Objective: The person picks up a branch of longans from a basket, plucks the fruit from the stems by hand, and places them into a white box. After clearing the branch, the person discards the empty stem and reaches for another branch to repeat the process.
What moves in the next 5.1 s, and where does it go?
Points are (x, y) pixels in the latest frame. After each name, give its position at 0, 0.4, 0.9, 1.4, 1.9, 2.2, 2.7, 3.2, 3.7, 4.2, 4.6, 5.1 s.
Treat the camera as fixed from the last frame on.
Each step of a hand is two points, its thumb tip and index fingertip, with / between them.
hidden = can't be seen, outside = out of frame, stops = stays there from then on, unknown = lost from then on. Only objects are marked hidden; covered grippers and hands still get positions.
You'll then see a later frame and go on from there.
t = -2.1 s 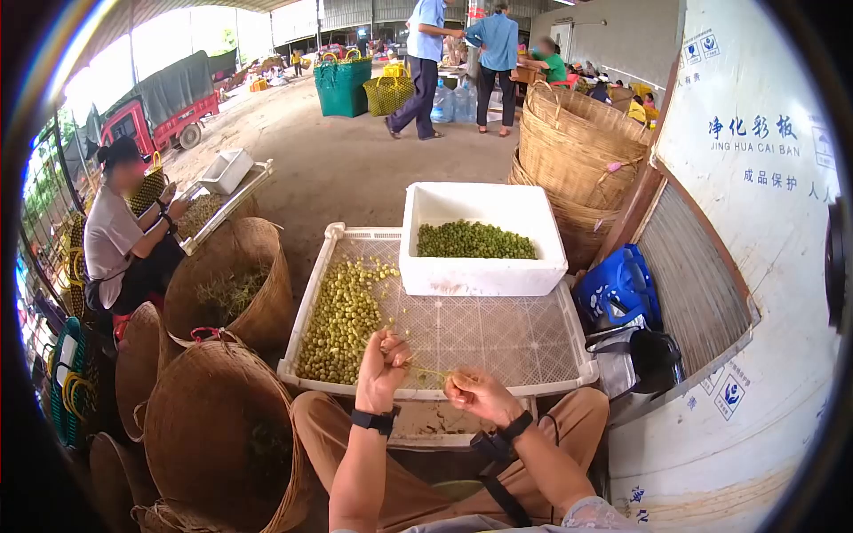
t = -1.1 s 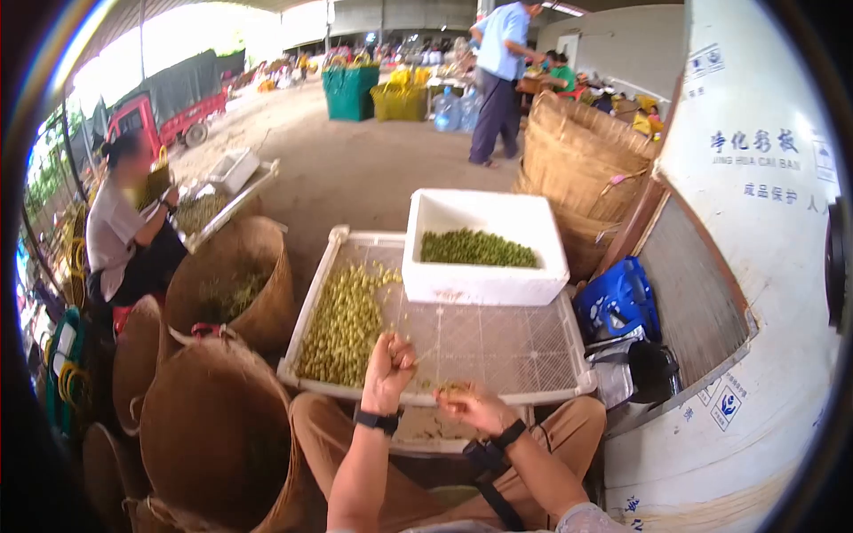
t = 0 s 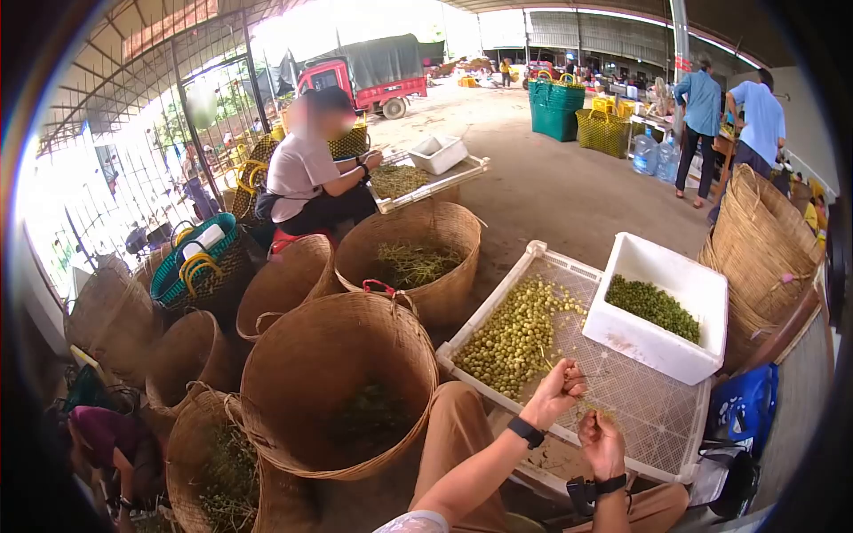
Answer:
nearly bare longan stem: (570, 388) (573, 393) (568, 384) (592, 391) (594, 396) (594, 395) (594, 398) (577, 383) (580, 398) (572, 381) (541, 367) hidden
left hand: (569, 357)/(568, 366) (573, 359)/(569, 368) (575, 361)/(573, 370) (612, 395)/(609, 405) (614, 399)/(614, 408) (612, 396)/(612, 406) (612, 392)/(609, 404) (582, 360)/(579, 369) (582, 365)/(582, 370) (573, 351)/(571, 359) (539, 344)/(539, 351) (433, 243)/(433, 219)
right hand: (598, 412)/(592, 415) (610, 407)/(603, 415) (612, 409)/(604, 412) (642, 393)/(631, 396) (620, 400)/(612, 400) (622, 395)/(615, 398) (621, 390)/(610, 397) (612, 419)/(604, 418) (592, 421)/(583, 422) (598, 410)/(589, 413) (685, 307)/(675, 321) (660, 355)/(653, 350)

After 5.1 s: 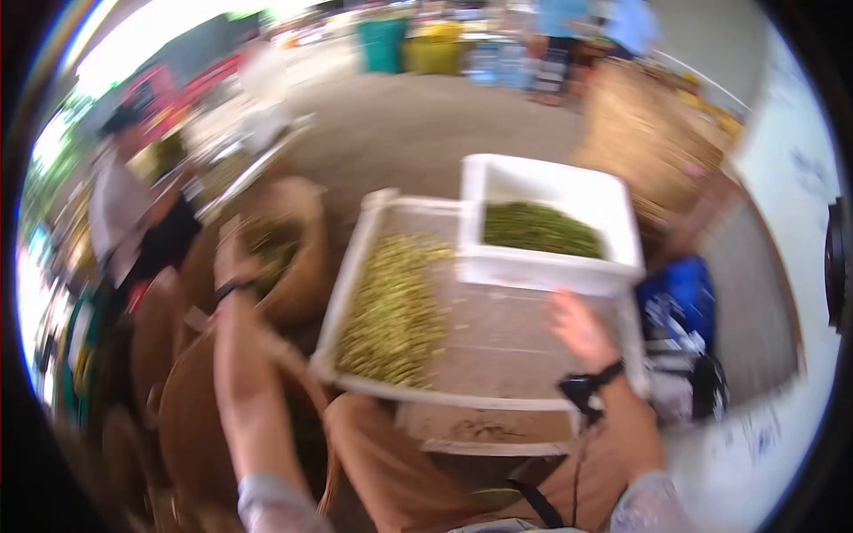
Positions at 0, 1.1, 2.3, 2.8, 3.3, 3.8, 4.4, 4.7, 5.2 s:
left hand: (250, 251)/(240, 222) (570, 342)/(559, 345) (563, 352)/(557, 354) (555, 352)/(548, 352) (373, 351)/(390, 331) (247, 440)/(250, 445) (330, 436)/(325, 427) (324, 439)/(329, 441) (278, 425)/(268, 444)
right hand: (569, 297)/(557, 289) (664, 393)/(636, 377) (649, 394)/(620, 379) (634, 393)/(605, 378) (615, 391)/(591, 378) (541, 394)/(525, 383) (435, 394)/(445, 386) (430, 392)/(438, 388) (417, 399)/(425, 394)

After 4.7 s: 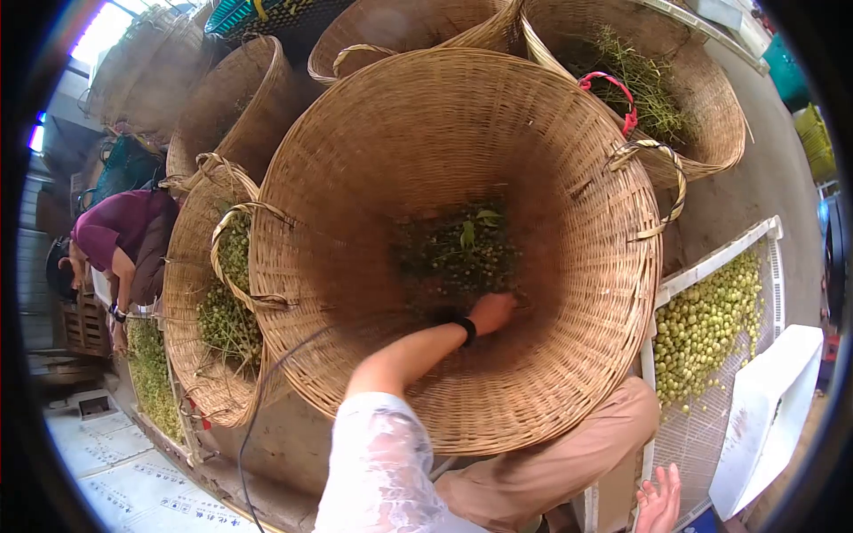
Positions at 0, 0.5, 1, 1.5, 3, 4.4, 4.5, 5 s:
leafy bunch of longan sprigs: (464, 249) (472, 241) (469, 247) (475, 252) (469, 196) (728, 503) (701, 506) (683, 492)
left hand: (507, 304)/(506, 308) (483, 233)/(441, 230) (486, 249)/(478, 241) (443, 236)/(409, 256) (454, 144)/(448, 152) unknown
right hand: (681, 483)/(673, 465) (671, 472)/(664, 455) (666, 483)/(658, 466) (664, 477)/(655, 462) (663, 504)/(655, 485) outside outside outside

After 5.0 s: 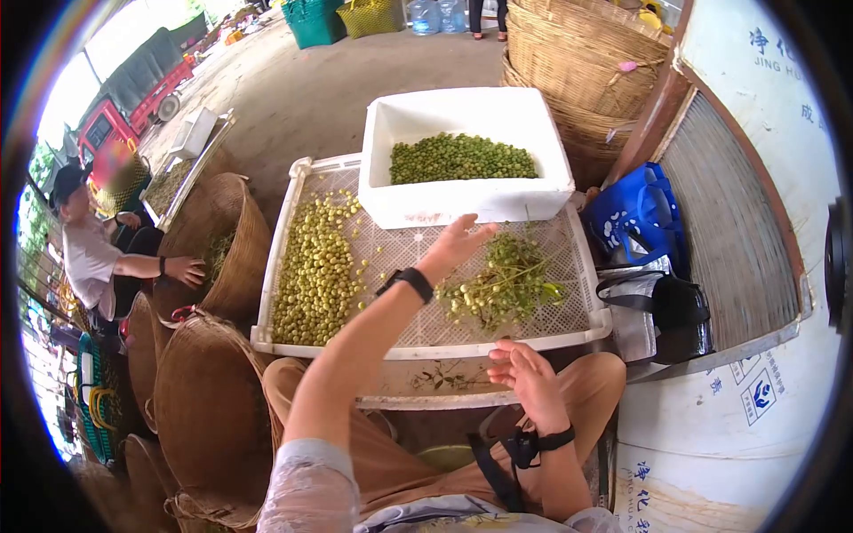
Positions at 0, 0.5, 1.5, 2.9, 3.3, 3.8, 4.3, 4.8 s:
left hand: (493, 229)/(470, 221) (196, 387)/(205, 388) (291, 408)/(290, 403) (395, 253)/(404, 263) (420, 268)/(423, 277) (430, 277)/(431, 278) (374, 278)/(375, 270) (361, 277)/(356, 257)
right hand: (517, 353)/(500, 347) (420, 353)/(415, 346) (353, 362)/(367, 362) (481, 270)/(479, 267) (477, 279)/(472, 276) (476, 284)/(478, 273) (466, 288)/(467, 278) (455, 286)/(458, 276)

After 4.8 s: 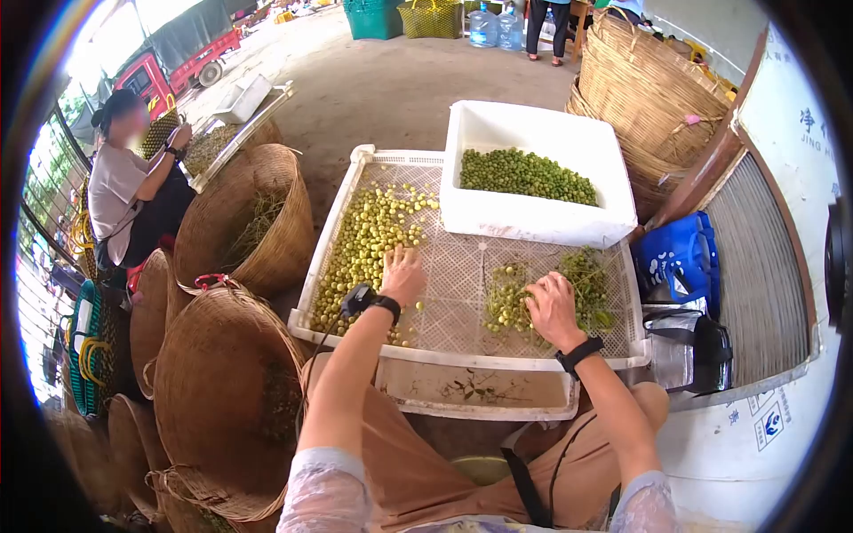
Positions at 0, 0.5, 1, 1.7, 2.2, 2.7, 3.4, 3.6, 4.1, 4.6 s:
fruit-laden longan branch: (512, 298) (508, 297) (530, 304) (498, 292) (482, 282) (479, 281) (486, 289) (484, 291) (473, 287) (457, 274)
left hand: (423, 276)/(420, 255) (436, 290)/(432, 279) (528, 274)/(524, 262) (466, 243)/(479, 249) (437, 232)/(449, 238) (433, 235)/(446, 241) (450, 249)/(460, 254) (444, 247)/(454, 252) (433, 243)/(444, 245) (416, 234)/(427, 238)
right hand: (527, 299)/(531, 290) (488, 293)/(501, 283) (524, 287)/(526, 277) (527, 283)/(512, 289) (519, 287)/(515, 309) (527, 280)/(530, 271) (511, 282)/(516, 283) (514, 285)/(514, 291) (493, 303)/(485, 309) (507, 298)/(498, 301)

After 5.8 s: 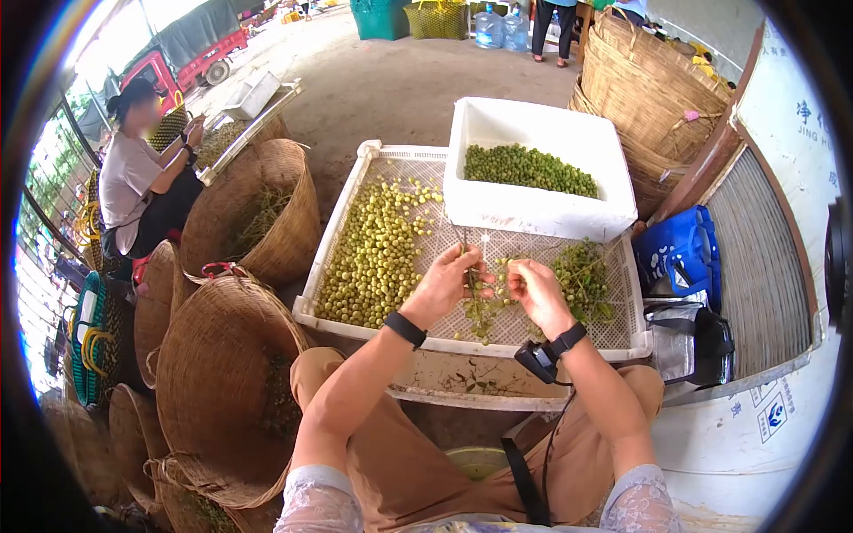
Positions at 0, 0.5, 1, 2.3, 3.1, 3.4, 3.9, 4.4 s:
fruit-laden longan branch: (481, 296) (482, 283) (471, 288) (439, 252) (431, 248) (427, 252) (382, 246) (410, 261)
handful of yellow-green longans: hidden hidden (506, 328) (463, 291) (494, 292) (499, 293) (457, 271) hidden
left hand: (476, 251)/(479, 256) (460, 231)/(467, 241) (437, 235)/(448, 249) (403, 221)/(411, 223) (389, 216)/(400, 221) (385, 218)/(393, 224) (341, 216)/(350, 221) (389, 225)/(404, 228)
right hand: (516, 264)/(513, 267) (504, 278)/(502, 285) (514, 307)/(499, 311) (467, 273)/(459, 277) (504, 278)/(488, 279) (512, 274)/(491, 270) (472, 246)/(448, 254) (422, 217)/(413, 221)

